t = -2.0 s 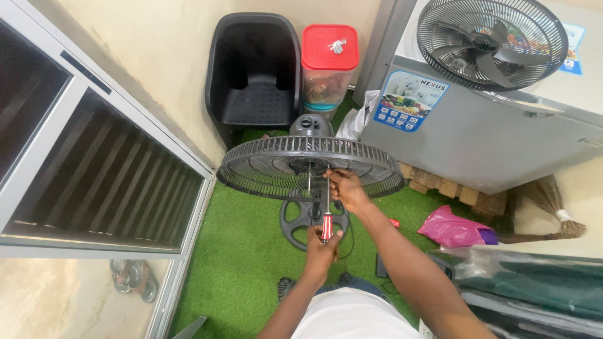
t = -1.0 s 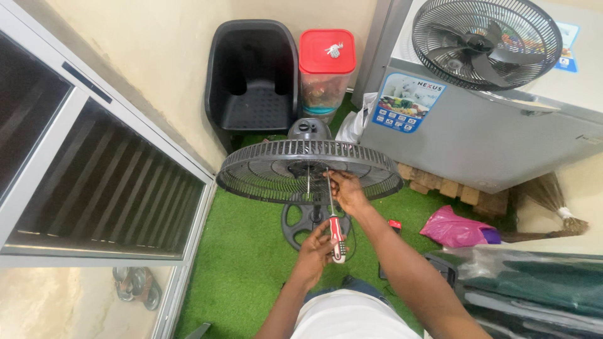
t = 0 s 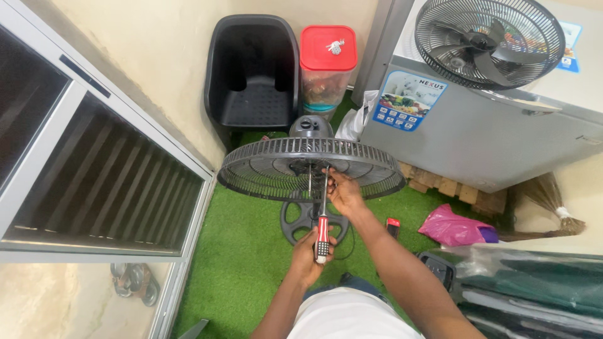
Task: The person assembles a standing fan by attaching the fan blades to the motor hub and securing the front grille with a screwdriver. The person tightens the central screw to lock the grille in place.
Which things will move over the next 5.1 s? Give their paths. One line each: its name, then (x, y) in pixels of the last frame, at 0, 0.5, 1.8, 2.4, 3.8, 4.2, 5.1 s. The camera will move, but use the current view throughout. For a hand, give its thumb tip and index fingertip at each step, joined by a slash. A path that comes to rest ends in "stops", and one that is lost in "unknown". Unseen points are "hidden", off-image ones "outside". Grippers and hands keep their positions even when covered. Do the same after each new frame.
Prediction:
red and white handled screwdriver: (323, 219) (322, 223) (307, 220) stops
left hand: (315, 227)/(330, 229) (313, 232)/(328, 234) (299, 230)/(309, 231) stops
right hand: (331, 170)/(327, 172) (332, 173)/(328, 174) (323, 181)/(324, 185) (323, 180)/(319, 182) stops

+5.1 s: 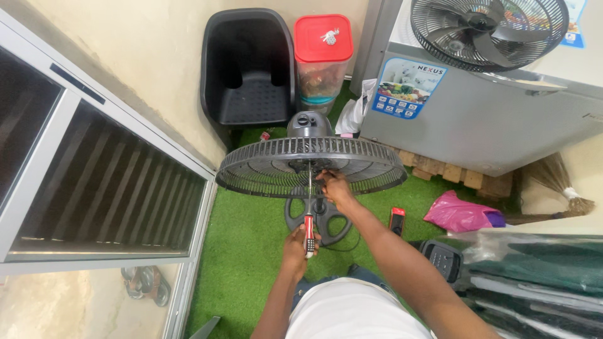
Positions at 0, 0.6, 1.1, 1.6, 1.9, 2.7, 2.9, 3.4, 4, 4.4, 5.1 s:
red and white handled screwdriver: (309, 215) (307, 213) (302, 212) (302, 211) (299, 211) (298, 215) (298, 215) (294, 212) (296, 212) (298, 215) (298, 210)
grey fan motor on stand: (308, 126) (315, 125) (319, 127) (321, 126) (321, 126) (318, 129) (317, 129) (318, 128) (318, 127) (319, 130) (325, 127)
left hand: (302, 225)/(313, 228) (311, 224)/(306, 227) (304, 223)/(300, 224) (300, 224)/(296, 223) (297, 222)/(294, 224) (288, 227)/(296, 230) (288, 225)/(294, 229) (290, 229)/(287, 222) (287, 225)/(292, 224) (295, 228)/(293, 228) (290, 220)/(295, 221)

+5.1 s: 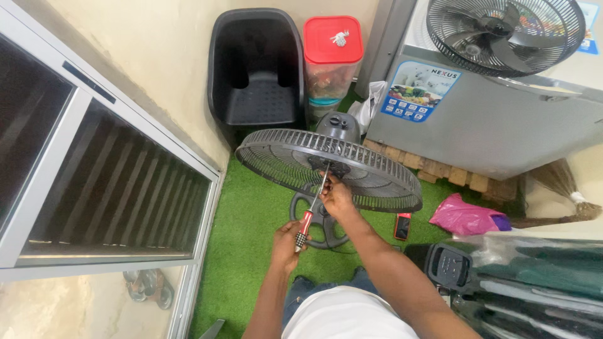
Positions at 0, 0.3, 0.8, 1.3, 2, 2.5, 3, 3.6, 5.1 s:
red and white handled screwdriver: (309, 212) (310, 214) (305, 220) (297, 223) (295, 223) (297, 207) stops
left hand: (302, 222)/(306, 223) (298, 223)/(307, 225) (294, 228)/(301, 230) (296, 237)/(298, 231) (298, 237)/(295, 227) (299, 223)/(297, 215) (299, 223)/(298, 215) (301, 223)/(296, 214) (297, 220)/(288, 216)
right hand: (331, 173)/(322, 175) (333, 172)/(325, 175) (331, 173)/(324, 175) (331, 177)/(329, 182) (333, 191)/(329, 193) (327, 175)/(318, 183) stops

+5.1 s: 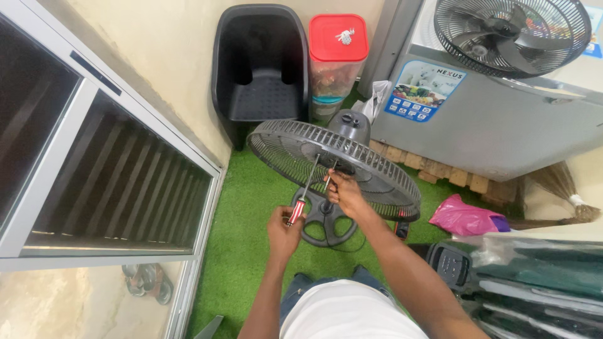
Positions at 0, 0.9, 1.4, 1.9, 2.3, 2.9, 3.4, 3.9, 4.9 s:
grey fan motor on stand: (349, 128) (353, 131) (356, 136) (359, 135) (358, 134) (348, 127) (347, 128) (347, 127) (356, 137)
left hand: (302, 216)/(293, 212) (301, 213)/(295, 212) (296, 206)/(300, 205) (296, 202)/(302, 200) (299, 206)/(295, 203) (303, 214)/(298, 211) (301, 212)/(297, 212) (289, 209)/(297, 210) (297, 206)/(300, 205)
right hand: (331, 171)/(327, 181) (332, 172)/(327, 181) (340, 171)/(328, 173) (347, 163)/(326, 167) (347, 164)/(328, 170) (347, 162)/(331, 173) (346, 162)/(331, 173) (345, 163)/(331, 172) (327, 164)/(325, 163)

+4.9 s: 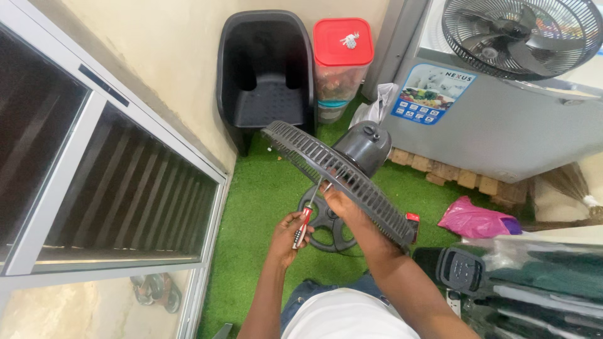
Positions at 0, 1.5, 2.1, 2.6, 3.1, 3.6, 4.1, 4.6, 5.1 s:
red and white handled screwdriver: (309, 207) (270, 224) (264, 180) (297, 190) (316, 211) (325, 212) (322, 221) (334, 230) (334, 224)
grey rear fan grille: (339, 184) (333, 186) (332, 183) (325, 188) (328, 213) (328, 216) (324, 225) (337, 231) (337, 226)
grey fan motor on stand: (363, 148) (362, 158) (361, 153) (361, 153) (361, 153) (343, 150) (328, 157) (319, 166) (327, 158)
left hand: (303, 216)/(306, 215) (284, 233)/(283, 231) (284, 181)/(281, 184) (311, 190)/(312, 189) (331, 198)/(330, 195) (333, 198)/(333, 195) (330, 206)/(329, 203) (335, 212)/(334, 209) (339, 209)/(339, 206)
right hand: (332, 171)/(330, 171) (342, 208)/(344, 221) (380, 255)/(381, 271) (398, 167)/(396, 169) (370, 138)/(362, 152) (358, 132)/(357, 153) (345, 144)/(334, 153) (332, 149)/(332, 166) (424, 174)/(404, 178)

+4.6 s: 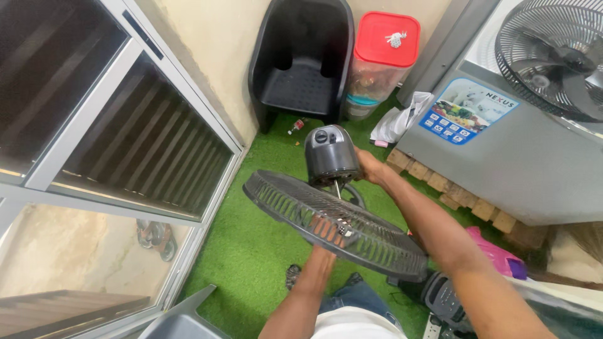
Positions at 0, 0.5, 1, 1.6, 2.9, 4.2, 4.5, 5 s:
red and white handled screwdriver: (332, 222) (334, 217) (327, 210) (265, 250) (244, 193) (248, 191) (248, 191) (250, 206)
grey rear fan grille: (334, 224) (336, 220) (342, 215) (341, 192) (347, 193) (351, 188) (350, 190) (341, 205)
grey fan motor on stand: (332, 155) (342, 148) stops
left hand: (337, 205)/(337, 202) (342, 203)/(343, 200) (341, 204)/(341, 201) (280, 254)/(281, 255) (258, 199)/(252, 190) (255, 192)/(253, 189) (261, 194)/(242, 184) (267, 207)/(234, 190)
right hand: (350, 142)/(345, 159) (437, 187)/(416, 187) (410, 266)/(427, 244) (428, 199)/(431, 179) (429, 214)/(442, 210) (359, 194)/(356, 190) (366, 196)/(358, 196) (357, 220)/(357, 206)

